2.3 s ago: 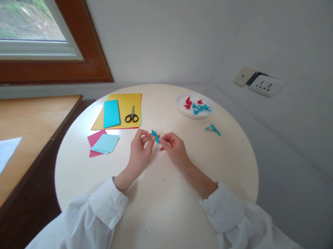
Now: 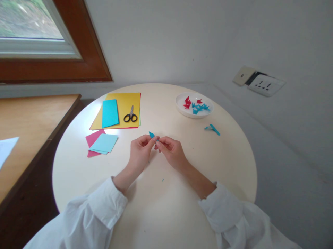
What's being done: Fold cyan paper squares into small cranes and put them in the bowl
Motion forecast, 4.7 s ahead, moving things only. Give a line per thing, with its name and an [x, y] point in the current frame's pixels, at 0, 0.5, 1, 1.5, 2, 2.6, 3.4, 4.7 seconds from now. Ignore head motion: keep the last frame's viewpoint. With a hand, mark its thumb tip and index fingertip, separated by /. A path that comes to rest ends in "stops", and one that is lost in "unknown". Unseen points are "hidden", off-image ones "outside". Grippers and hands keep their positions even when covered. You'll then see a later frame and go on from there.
small cyan paper crane: [153, 136] [158, 134] [159, 136] [158, 137] [161, 138] [159, 136] [159, 138] [158, 140]
left hand: [159, 138]/[158, 145] [160, 139]/[161, 137] [159, 139]/[159, 139] [158, 139]/[157, 139] [161, 140]/[160, 138] [159, 140]/[159, 141] [162, 141]/[153, 140] [163, 144]/[153, 140]
right hand: [156, 142]/[156, 146] [160, 138]/[160, 143] [161, 138]/[160, 139] [159, 140]/[159, 136] [162, 140]/[161, 139] [161, 140]/[159, 140] [160, 140]/[162, 140] [159, 139]/[159, 141]

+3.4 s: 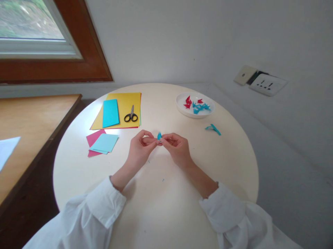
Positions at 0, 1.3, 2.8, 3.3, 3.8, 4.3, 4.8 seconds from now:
small cyan paper crane: [159, 138] [158, 140] [149, 85] [160, 79] [158, 75] [150, 61] [146, 63]
left hand: [162, 140]/[153, 140] [163, 143]/[153, 140] [156, 89]/[150, 99] [160, 85]/[161, 91] [162, 79]/[162, 76] [152, 62]/[144, 52] [152, 64]/[149, 57]
right hand: [160, 139]/[162, 140] [159, 139]/[159, 141] [172, 89]/[164, 91] [161, 76]/[161, 76] [158, 67]/[161, 77] [156, 65]/[158, 64] [151, 69]/[151, 68]

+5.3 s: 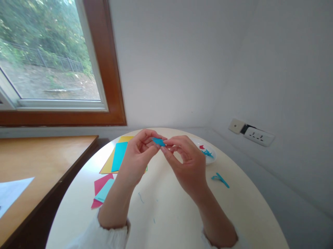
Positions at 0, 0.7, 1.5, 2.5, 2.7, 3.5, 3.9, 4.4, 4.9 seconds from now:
left hand: [164, 144]/[159, 139] [164, 143]/[162, 138] [167, 144]/[164, 140] [166, 144]/[162, 145] [166, 145]/[162, 145] [167, 145]/[165, 141] [167, 144]/[165, 143] [164, 142]/[164, 141] [163, 142]/[167, 140]
right hand: [163, 148]/[161, 145] [167, 146]/[162, 141] [168, 147]/[164, 145] [168, 146]/[165, 148] [168, 147]/[166, 148] [168, 144]/[167, 148] [167, 144]/[166, 145] [169, 141]/[169, 140] [167, 143]/[168, 141]

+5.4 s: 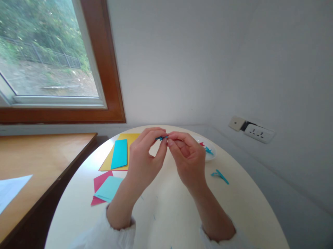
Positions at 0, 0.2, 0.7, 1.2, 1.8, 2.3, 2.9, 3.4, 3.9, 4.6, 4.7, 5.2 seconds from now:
small cyan paper crane: [161, 138] [162, 139] [164, 140] [165, 142] [166, 143] [165, 143] [164, 143] [164, 143] [163, 143] stops

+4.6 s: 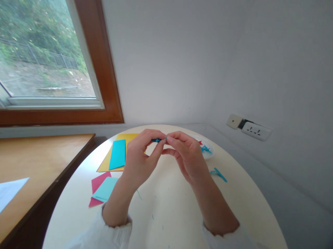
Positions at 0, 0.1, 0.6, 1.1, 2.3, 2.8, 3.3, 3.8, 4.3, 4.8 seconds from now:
small cyan paper crane: [158, 140] [158, 140] [157, 141] [155, 140] [158, 139] [155, 137] [156, 136] [167, 131] [168, 132] [164, 133]
left hand: [163, 141]/[167, 140] [163, 141]/[167, 140] [165, 142]/[167, 141] [164, 140]/[165, 139] [166, 138]/[165, 139] [164, 134]/[164, 138] [160, 132]/[160, 134] [164, 129]/[164, 126] [172, 139]/[168, 133] [166, 136]/[160, 130]
right hand: [167, 138]/[167, 140] [167, 138]/[166, 140] [167, 138]/[165, 141] [168, 137]/[167, 141] [167, 137]/[166, 141] [164, 137]/[164, 138] [157, 142]/[161, 137] [168, 136]/[171, 132] [170, 134]/[173, 132] [168, 136]/[169, 134]

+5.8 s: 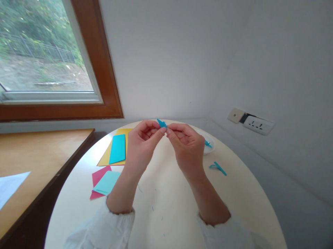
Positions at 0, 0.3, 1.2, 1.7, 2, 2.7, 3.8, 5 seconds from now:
left hand: [168, 128]/[162, 129] [167, 128]/[159, 126] [162, 128]/[159, 129] [163, 131]/[165, 130] [164, 130]/[167, 127] [160, 127]/[164, 126] [162, 130]/[166, 131] [161, 127]/[161, 127]

